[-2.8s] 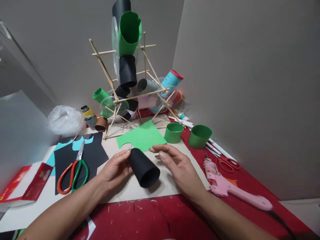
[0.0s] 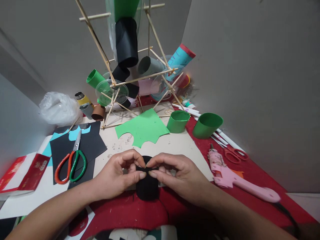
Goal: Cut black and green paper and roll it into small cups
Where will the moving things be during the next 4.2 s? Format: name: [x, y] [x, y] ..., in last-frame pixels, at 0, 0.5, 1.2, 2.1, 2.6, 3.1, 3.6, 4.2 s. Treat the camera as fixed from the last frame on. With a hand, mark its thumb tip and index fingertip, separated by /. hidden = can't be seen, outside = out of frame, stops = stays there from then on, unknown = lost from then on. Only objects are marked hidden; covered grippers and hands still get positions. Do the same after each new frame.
left hand: [148, 174]/[143, 170] [148, 174]/[142, 167] [149, 173]/[144, 166] [151, 177]/[145, 169] [150, 176]/[146, 168] [146, 176]/[150, 173] [147, 178]/[152, 177] [148, 176]/[147, 174]
right hand: [153, 173]/[146, 174] [151, 174]/[143, 172] [151, 170]/[148, 169] [152, 170]/[148, 168] [150, 169]/[149, 167] [152, 170]/[151, 167] [154, 171]/[153, 168] [151, 175]/[150, 175]

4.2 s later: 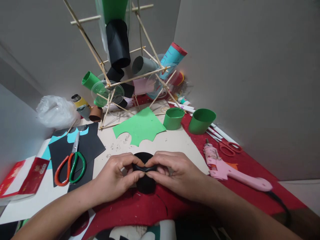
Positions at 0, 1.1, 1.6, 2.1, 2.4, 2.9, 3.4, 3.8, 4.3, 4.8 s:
black paper tube: [145, 174] [145, 171] [144, 170] [142, 175] [146, 177] [147, 181] [146, 177] [147, 179] [145, 174] [143, 176]
left hand: [145, 173]/[144, 171] [144, 173]/[145, 176] [143, 173]/[142, 175] [140, 169]/[138, 173] [144, 176]/[145, 171] [144, 176]/[142, 173] [143, 173]/[143, 173] [143, 175]/[145, 174] [143, 175]/[143, 178] [140, 172]/[141, 173]
right hand: [147, 171]/[146, 172] [149, 169]/[149, 177] [150, 168]/[150, 175] [150, 172]/[146, 170] [151, 171]/[144, 172] [155, 169]/[148, 173] [148, 173]/[147, 173] [149, 175]/[148, 176] [148, 173]/[149, 178] [154, 171]/[146, 170]

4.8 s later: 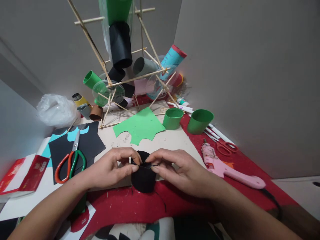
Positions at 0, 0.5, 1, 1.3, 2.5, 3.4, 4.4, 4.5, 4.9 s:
left hand: [141, 169]/[141, 170] [144, 173]/[143, 171] [143, 171]/[143, 172] [145, 174]/[144, 178] [145, 174]/[141, 169] [143, 177]/[142, 178] [141, 175]/[141, 178] [142, 175]/[142, 177] [140, 170]/[143, 171]
right hand: [154, 168]/[146, 167] [151, 173]/[147, 171] [149, 171]/[147, 172] [149, 173]/[148, 177] [150, 174]/[145, 170] [149, 175]/[147, 175] [149, 175]/[148, 178] [149, 174]/[148, 177] [155, 167]/[146, 164]

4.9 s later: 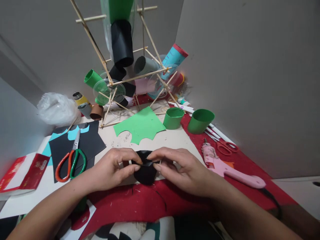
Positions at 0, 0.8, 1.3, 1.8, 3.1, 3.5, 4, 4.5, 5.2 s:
left hand: [140, 169]/[144, 170] [143, 172]/[144, 172] [144, 171]/[143, 174] [142, 172]/[143, 174] [146, 170]/[143, 167] [145, 170]/[146, 171] [144, 169]/[144, 170] [144, 169]/[145, 173] [134, 161]/[136, 167]
right hand: [156, 166]/[147, 163] [149, 172]/[147, 174] [150, 170]/[148, 175] [152, 171]/[146, 166] [150, 170]/[147, 169] [150, 169]/[149, 172] [150, 168]/[149, 170] [149, 168]/[152, 173] [152, 170]/[143, 161]

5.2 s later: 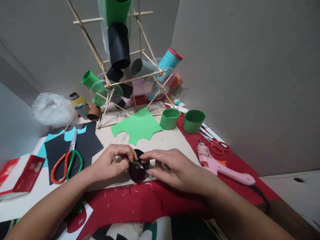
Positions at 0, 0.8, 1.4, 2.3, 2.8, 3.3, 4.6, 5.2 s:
black paper tube: [138, 166] [142, 165] [143, 166] [145, 165] [144, 164] [147, 167] [124, 164] [133, 142]
left hand: [131, 161]/[133, 167] [139, 167]/[138, 166] [139, 168]/[139, 166] [145, 175]/[148, 173] [144, 172]/[147, 174] [145, 180]/[148, 180] [123, 150]/[125, 155] [122, 138]/[124, 123]
right hand: [148, 170]/[140, 161] [147, 168]/[141, 166] [146, 167]/[143, 168] [150, 165]/[150, 173] [152, 171]/[146, 172] [153, 176]/[148, 182] [125, 148]/[135, 156] [143, 134]/[146, 143]

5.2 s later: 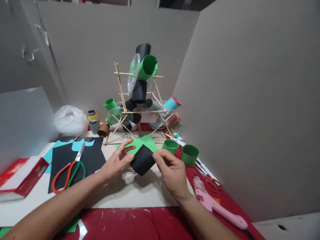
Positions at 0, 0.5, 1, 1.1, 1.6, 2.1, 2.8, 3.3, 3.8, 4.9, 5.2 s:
black paper tube: [143, 160] [141, 160] [149, 149] [144, 151] [141, 151] [138, 153] [138, 152] [139, 153] [141, 151] [138, 156] [139, 157]
left hand: [136, 154]/[136, 142] [144, 169]/[141, 150] [133, 151]/[132, 152] [136, 153]/[136, 155] [139, 160]/[140, 160] [139, 159]/[139, 171] [137, 157]/[138, 163] [139, 160]/[139, 163] [137, 156]/[139, 162] [136, 154]/[139, 158] [134, 157]/[139, 159]
right hand: [153, 154]/[154, 162] [154, 151]/[151, 158] [160, 150]/[158, 156] [157, 153]/[155, 158] [152, 154]/[151, 160] [149, 156]/[148, 157] [149, 156]/[149, 163] [149, 155]/[147, 160] [150, 154]/[147, 160] [148, 158]/[149, 167] [145, 161]/[147, 164]

